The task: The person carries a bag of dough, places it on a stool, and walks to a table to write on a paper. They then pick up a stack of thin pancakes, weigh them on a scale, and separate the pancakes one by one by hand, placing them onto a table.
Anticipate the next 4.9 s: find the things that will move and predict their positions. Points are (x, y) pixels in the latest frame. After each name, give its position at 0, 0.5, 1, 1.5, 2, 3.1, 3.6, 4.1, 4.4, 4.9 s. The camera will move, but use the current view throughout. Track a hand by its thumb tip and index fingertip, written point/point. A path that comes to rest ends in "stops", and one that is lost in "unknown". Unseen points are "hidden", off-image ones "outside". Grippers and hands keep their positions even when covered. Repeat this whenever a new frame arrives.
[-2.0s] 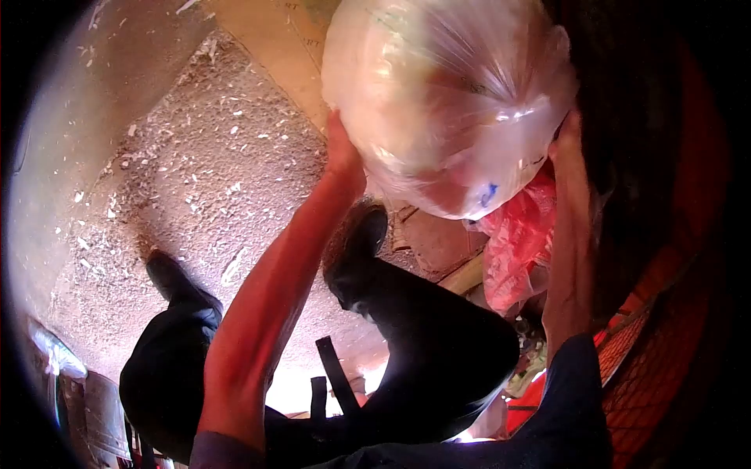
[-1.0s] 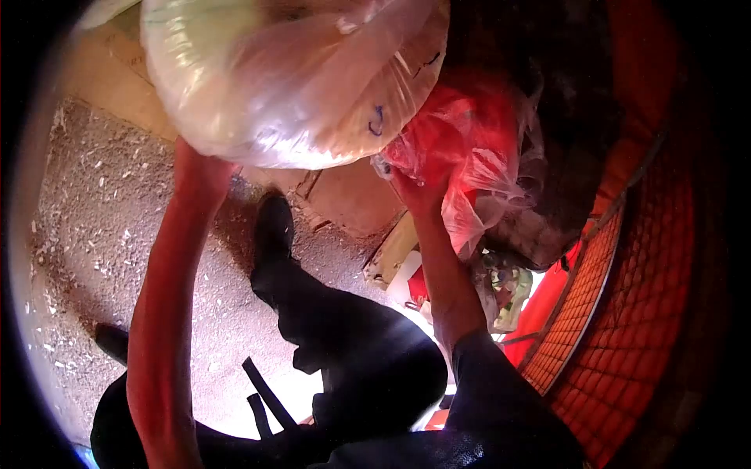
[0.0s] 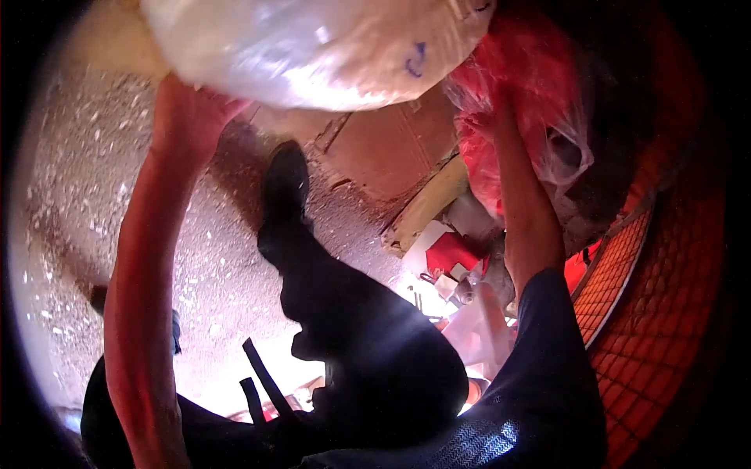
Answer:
red plastic bag: (522, 106) (508, 135) hidden hidden hidden hidden hidden hidden hidden hidden
left hand: (201, 50)/(215, 39) (65, 259)/(99, 232) unknown
right hand: (502, 91)/(476, 92) (382, 164)/(367, 178) unknown

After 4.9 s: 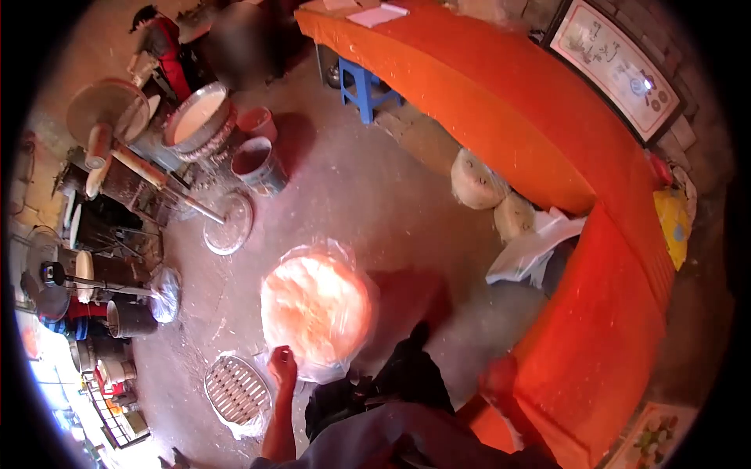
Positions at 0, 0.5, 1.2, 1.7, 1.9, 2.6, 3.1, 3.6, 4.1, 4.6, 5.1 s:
clear plastic cover: (315, 322) (316, 307) stops
left hand: (289, 352)/(288, 348) (340, 351)/(340, 353) (326, 182)/(326, 185) (318, 195)/(320, 197) (326, 164)/(329, 167) (259, 82)/(260, 83) (257, 68)/(260, 70) (254, 31)/(255, 33) (273, 14)/(274, 14) (270, 1)/(271, 2) (256, 2)/(260, 3)
right hand: (484, 368)/(492, 363) (489, 331)/(494, 323) (476, 222)/(480, 226) (437, 116)/(440, 118) (412, 89)/(414, 90) (344, 54)/(346, 57) (290, 16)/(292, 16) (291, 12)/(294, 12) (307, 20)/(310, 21) outside outside

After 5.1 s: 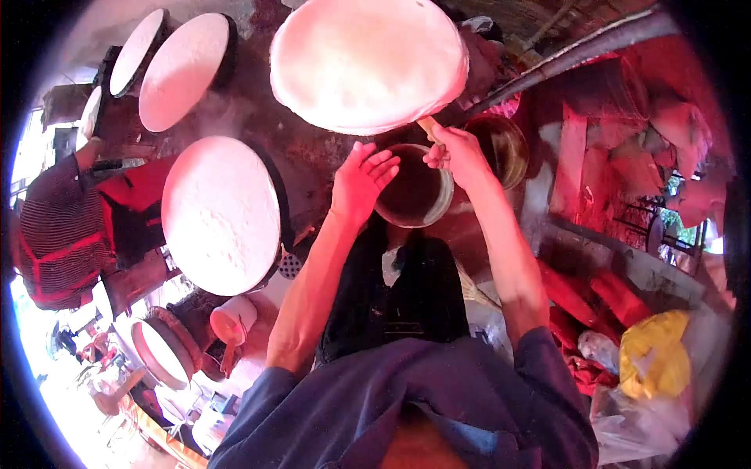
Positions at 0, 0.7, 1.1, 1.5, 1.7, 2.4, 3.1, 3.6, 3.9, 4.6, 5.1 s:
stack of thin pancakes: (368, 64) (366, 51) (367, 58) (371, 60) (377, 55) (271, 274) (281, 414) (255, 417) (251, 430) (225, 450) (191, 445)
left hand: (352, 144)/(375, 147) (306, 89)/(337, 76) (272, 96)/(311, 76) (280, 67)/(304, 60) (293, 71)/(307, 66) (268, 390)/(249, 370) (280, 459)/(277, 446) (266, 455)/(266, 445) (264, 462)/(266, 453) outside/(235, 465) (199, 462)/(200, 456)
right hand: (437, 126)/(429, 139) (480, 72)/(447, 89) (472, 34)/(444, 37) (444, 48)/(436, 51) (443, 46)/(437, 45) (314, 211)/(294, 193) (231, 406)/(239, 399) (209, 409)/(217, 405) (213, 422)/(220, 418) (201, 441)/(206, 439) (173, 437)/(177, 435)

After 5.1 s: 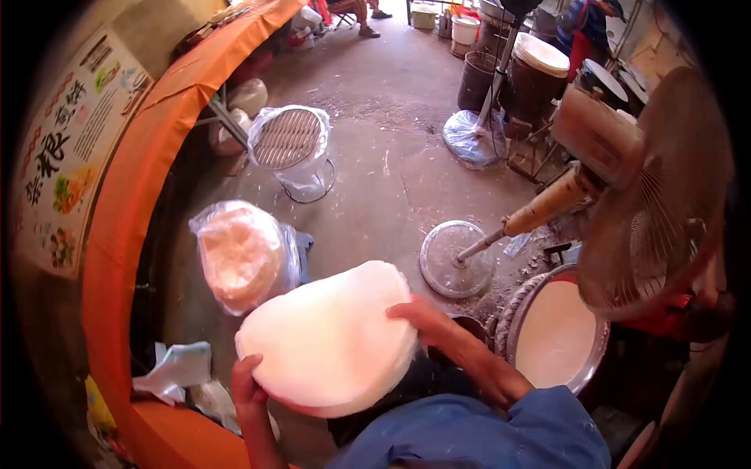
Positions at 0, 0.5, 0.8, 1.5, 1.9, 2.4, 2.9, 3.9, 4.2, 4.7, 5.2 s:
stack of thin pancakes: (326, 338) (375, 156) (436, 114) (550, 73) (631, 102) (640, 143) (634, 142) (642, 148) stops
stack of thin pancakes: (634, 148) (634, 148) (634, 148) (634, 148) (634, 148) (634, 148) (634, 148) (621, 146) (618, 144) (614, 140) hidden
left hand: (257, 356)/(266, 338) (325, 126)/(336, 129) (403, 82)/(409, 91) (533, 48)/(539, 58) (624, 70)/(626, 76) (619, 111)/(619, 115) (611, 112)/(610, 125) (630, 104)/(631, 121) (628, 105)/(627, 123) (628, 105)/(632, 119) (638, 114)/(641, 126)
right hand: (388, 313)/(378, 310) (436, 168)/(430, 171) (481, 132)/(475, 136) (580, 91)/(578, 98) (662, 127)/(659, 129) (653, 176)/(651, 180) (611, 131)/(605, 130) (642, 173)/(630, 161) (650, 184)/(640, 172) (656, 185)/(644, 178) (656, 189)/(647, 181)

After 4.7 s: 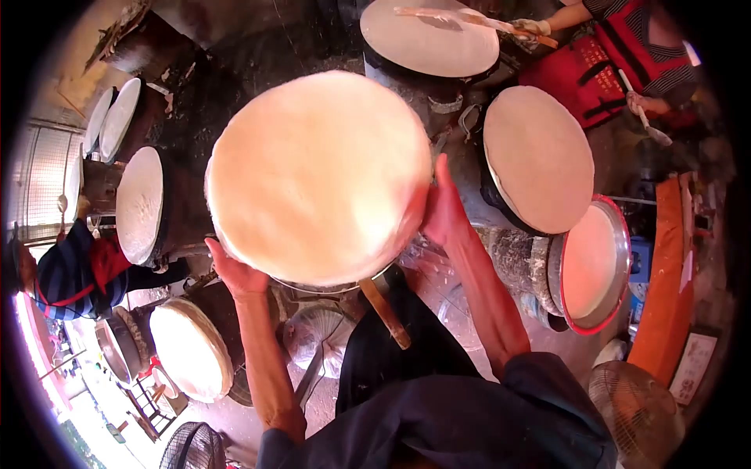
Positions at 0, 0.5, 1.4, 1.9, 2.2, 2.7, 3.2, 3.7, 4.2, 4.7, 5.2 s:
stack of thin pancakes: (319, 176) (321, 180) (279, 337) (345, 418) (356, 458) outside outside outside (172, 461) (148, 444) (139, 431)
left hand: (208, 238)/(234, 208) (202, 182)/(230, 165) (224, 400)/(216, 376) (340, 459)/(336, 444) outside outside outside outside outside (155, 462)/(151, 455) (144, 448)/(142, 443)
right hand: (446, 157)/(397, 167) (451, 152)/(407, 159) (380, 230)/(321, 249) (310, 389)/(321, 395) (316, 451)/(328, 448) outside outside outside (146, 455)/(153, 453) (125, 437)/(132, 437) (117, 425)/(124, 423)

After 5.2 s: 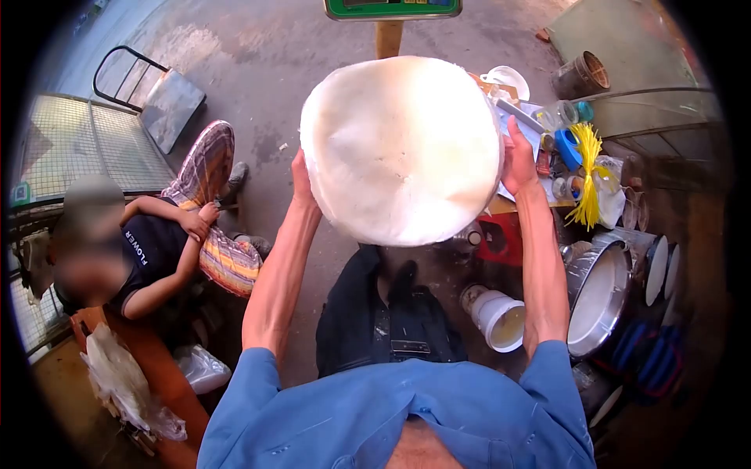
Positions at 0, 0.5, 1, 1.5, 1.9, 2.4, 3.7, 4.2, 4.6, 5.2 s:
stack of thin pancakes: (401, 150) (395, 147) (395, 147) (395, 147) (392, 148) (389, 149) (451, 327) (440, 450) outside outside
left hand: (309, 140)/(336, 129) (286, 264)/(302, 268) (284, 240)/(299, 244) (283, 205)/(294, 208) (311, 141)/(311, 144) (327, 140)/(331, 141) (467, 287)/(457, 275) (480, 455)/(477, 445) outside outside
right hand: (510, 117)/(475, 125) (476, 270)/(470, 288) (501, 259)/(490, 268) (510, 185)/(506, 185) (474, 137)/(491, 137) (474, 139)/(466, 140) (470, 409)/(471, 400) outside outside outside

